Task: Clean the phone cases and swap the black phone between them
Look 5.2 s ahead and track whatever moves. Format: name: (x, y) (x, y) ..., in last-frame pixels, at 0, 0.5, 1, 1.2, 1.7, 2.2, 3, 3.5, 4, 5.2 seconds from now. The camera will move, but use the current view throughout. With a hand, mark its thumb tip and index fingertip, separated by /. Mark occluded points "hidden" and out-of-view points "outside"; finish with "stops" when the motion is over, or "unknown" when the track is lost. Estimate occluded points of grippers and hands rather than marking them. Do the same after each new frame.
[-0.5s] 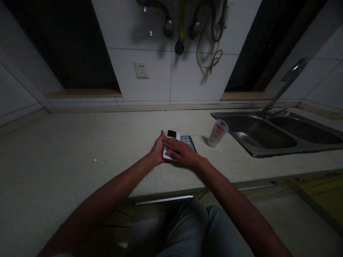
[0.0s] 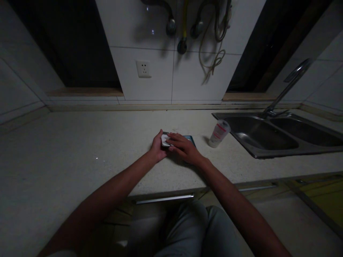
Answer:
smartphone with white back and black screen: (168, 142) (166, 138) (167, 139) (169, 140) (172, 148) (172, 147) (168, 144) (171, 149) stops
blue phone case: (190, 141) (190, 141) (190, 141) (190, 141) (187, 151) (181, 151) (174, 145) (171, 152) stops
white cleaning wipe: (165, 140) (166, 139) (188, 131) (193, 131) (190, 138) (186, 145) (187, 139) stops
left hand: (163, 130)/(173, 132) (163, 129)/(174, 132) (164, 128)/(173, 133) (172, 129)/(171, 137) (176, 141)/(169, 137) (175, 140)/(169, 136) (169, 136)/(162, 129) (172, 137)/(169, 135) (167, 131)/(169, 135) (167, 129)/(167, 132)
right hand: (170, 149)/(163, 142) (171, 148)/(164, 142) (193, 127)/(189, 134) (193, 129)/(193, 129) (193, 142)/(195, 142) (183, 138)/(184, 142) (188, 138)/(187, 134) (174, 144)/(172, 138) (173, 144)/(173, 141) (172, 149)/(172, 145)

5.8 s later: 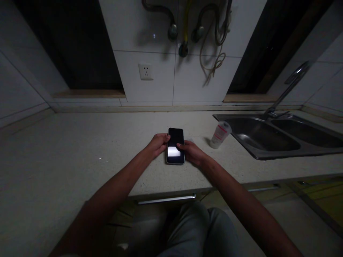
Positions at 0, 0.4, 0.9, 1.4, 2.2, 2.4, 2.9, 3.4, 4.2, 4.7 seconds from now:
smartphone with white back and black screen: (175, 146) (175, 146) (177, 145) (179, 144) (171, 139) (172, 139) (171, 141) (172, 150) (170, 152) (170, 152)
blue phone case: (175, 149) (175, 149) (170, 147) (175, 144) (170, 143) (170, 143) (169, 146) (171, 155) stops
left hand: (172, 138)/(170, 138) (170, 139)/(167, 138) (172, 133)/(175, 134) (170, 132)/(173, 132) (165, 130)/(163, 130) (165, 132)/(163, 130) (162, 129)/(163, 132) (166, 136)/(164, 137) (169, 140)/(163, 141) (159, 135)/(157, 136)
right hand: (175, 146)/(175, 144) (174, 149)/(174, 143) (177, 146)/(175, 143) (179, 142)/(175, 136) (177, 148)/(177, 141) (176, 149)/(176, 142) (176, 144)/(178, 143) (177, 147)/(180, 152) (178, 148)/(178, 153) (184, 144)/(183, 146)

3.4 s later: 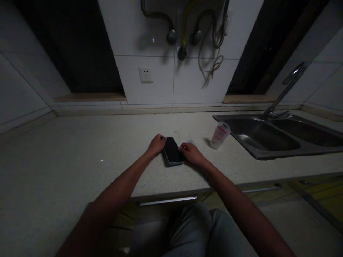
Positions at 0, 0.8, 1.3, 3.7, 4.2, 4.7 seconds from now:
smartphone with white back and black screen: (173, 151) (171, 153) (171, 153) (169, 142) stops
blue phone case: (172, 156) (171, 156) (171, 156) (170, 145) (175, 142) (176, 141)
left hand: (167, 138)/(165, 139) (169, 141)/(164, 142) (159, 136)/(158, 138) unknown
right hand: (178, 148)/(181, 153) (179, 149)/(179, 154) (185, 145)/(184, 147) (178, 143)/(174, 148) (178, 143)/(172, 144) (179, 144)/(174, 143)

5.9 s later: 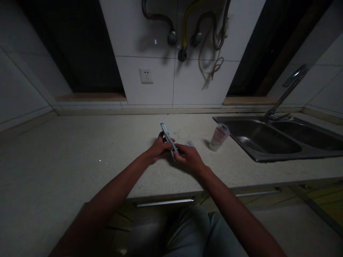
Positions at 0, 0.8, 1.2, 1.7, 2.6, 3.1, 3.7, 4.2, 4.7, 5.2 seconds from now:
smartphone with white back and black screen: (167, 143) (166, 146) (165, 149) (165, 150) (163, 150) (168, 148) (160, 141) (158, 143) stops
blue phone case: (169, 140) (166, 138) (163, 141) (164, 141) (162, 140) (167, 137) (176, 142) (175, 148) (177, 149) (183, 149)
left hand: (173, 147)/(168, 134) (169, 147)/(168, 141) (166, 149)/(168, 144) (164, 149)/(169, 141) (161, 149)/(168, 143) (165, 147)/(170, 144) (169, 139)/(160, 134) (164, 145)/(153, 139) stops
right hand: (174, 154)/(170, 148) (172, 153)/(172, 153) (171, 155)/(173, 155) (170, 155)/(174, 155) (169, 155)/(172, 152) (175, 148)/(178, 150) (188, 142)/(184, 146) (184, 153)/(185, 146) (183, 155)/(183, 149) (184, 153)/(183, 148)

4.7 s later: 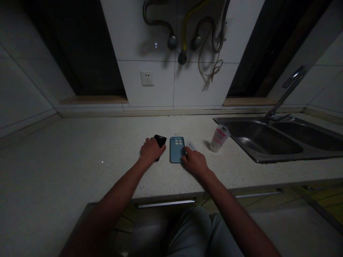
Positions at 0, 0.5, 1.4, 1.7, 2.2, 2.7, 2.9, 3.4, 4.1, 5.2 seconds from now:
white cleaning wipe: (191, 146) (191, 146) (191, 145) (190, 146) (190, 146) (191, 142) (188, 145) (188, 147) (177, 151) (173, 148)
left hand: (164, 145)/(154, 141) (164, 145)/(154, 142) (164, 144)/(154, 142) (165, 143)/(154, 142) (157, 136)/(154, 132) (180, 149)/(181, 141) (184, 148)/(180, 137) (182, 143)/(183, 141) (175, 140)/(175, 142) (171, 132)/(169, 139)
right hand: (184, 156)/(184, 150) (184, 154)/(184, 149) (192, 148)/(191, 149) (193, 149)/(192, 151) (189, 151)/(191, 153) (195, 141)/(192, 145) (194, 141)/(193, 146) (192, 144)/(191, 147) stops

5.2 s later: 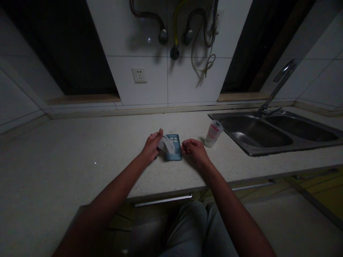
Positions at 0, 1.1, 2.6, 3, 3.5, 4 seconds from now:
white cleaning wipe: (167, 146) (169, 146) (172, 144) (172, 144) (167, 138) hidden
clear tube of cleaner with pink label: (213, 133) (213, 133) (214, 133) (198, 128) (187, 131) (184, 134)
left hand: (164, 129)/(163, 137) (169, 136)/(169, 138) (167, 145)/(173, 136) (164, 140)/(175, 134) (177, 140)/(175, 141) (180, 140)/(178, 144)
right hand: (184, 142)/(183, 144) (182, 143)/(183, 146) (207, 139)/(213, 135) (196, 133)/(198, 132) (187, 132)/(188, 132) (183, 138)/(184, 135)

